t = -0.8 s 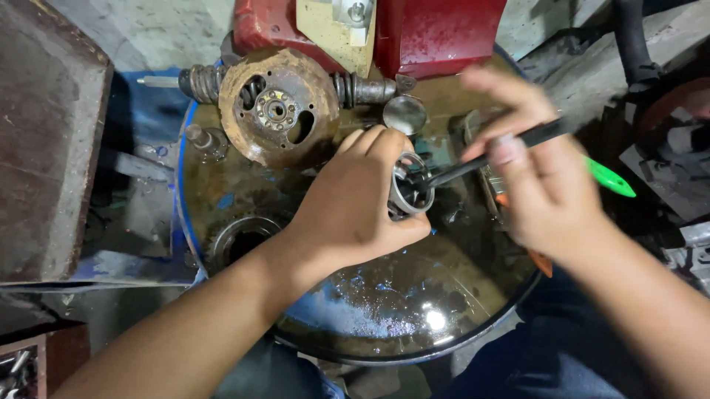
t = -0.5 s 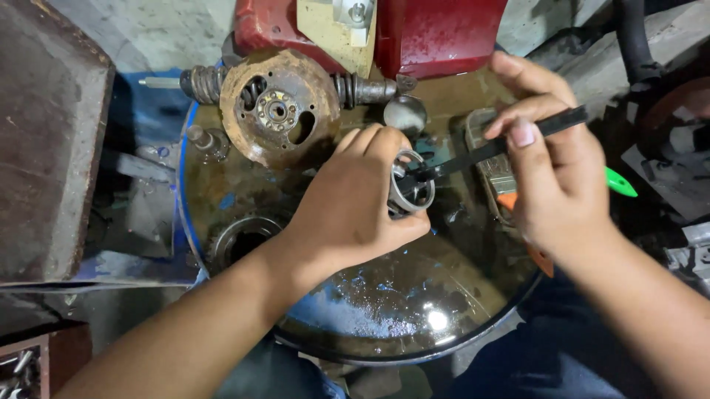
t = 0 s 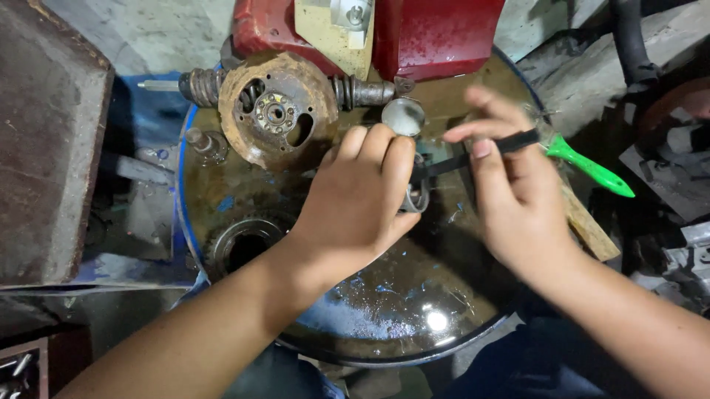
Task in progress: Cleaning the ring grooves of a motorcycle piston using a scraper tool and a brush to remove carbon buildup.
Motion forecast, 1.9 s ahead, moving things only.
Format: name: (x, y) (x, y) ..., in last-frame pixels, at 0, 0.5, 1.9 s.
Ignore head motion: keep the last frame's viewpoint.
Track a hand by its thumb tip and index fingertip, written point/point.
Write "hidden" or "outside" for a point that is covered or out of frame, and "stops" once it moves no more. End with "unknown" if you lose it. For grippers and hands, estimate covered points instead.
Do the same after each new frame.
slim black toothbrush-style brush: (466, 160) (463, 154) (493, 136)
left hand: (413, 220)/(400, 160) (399, 208)/(393, 155) (373, 173)/(387, 156)
right hand: (485, 137)/(458, 134) (483, 137)/(455, 134) (512, 118)/(483, 100)

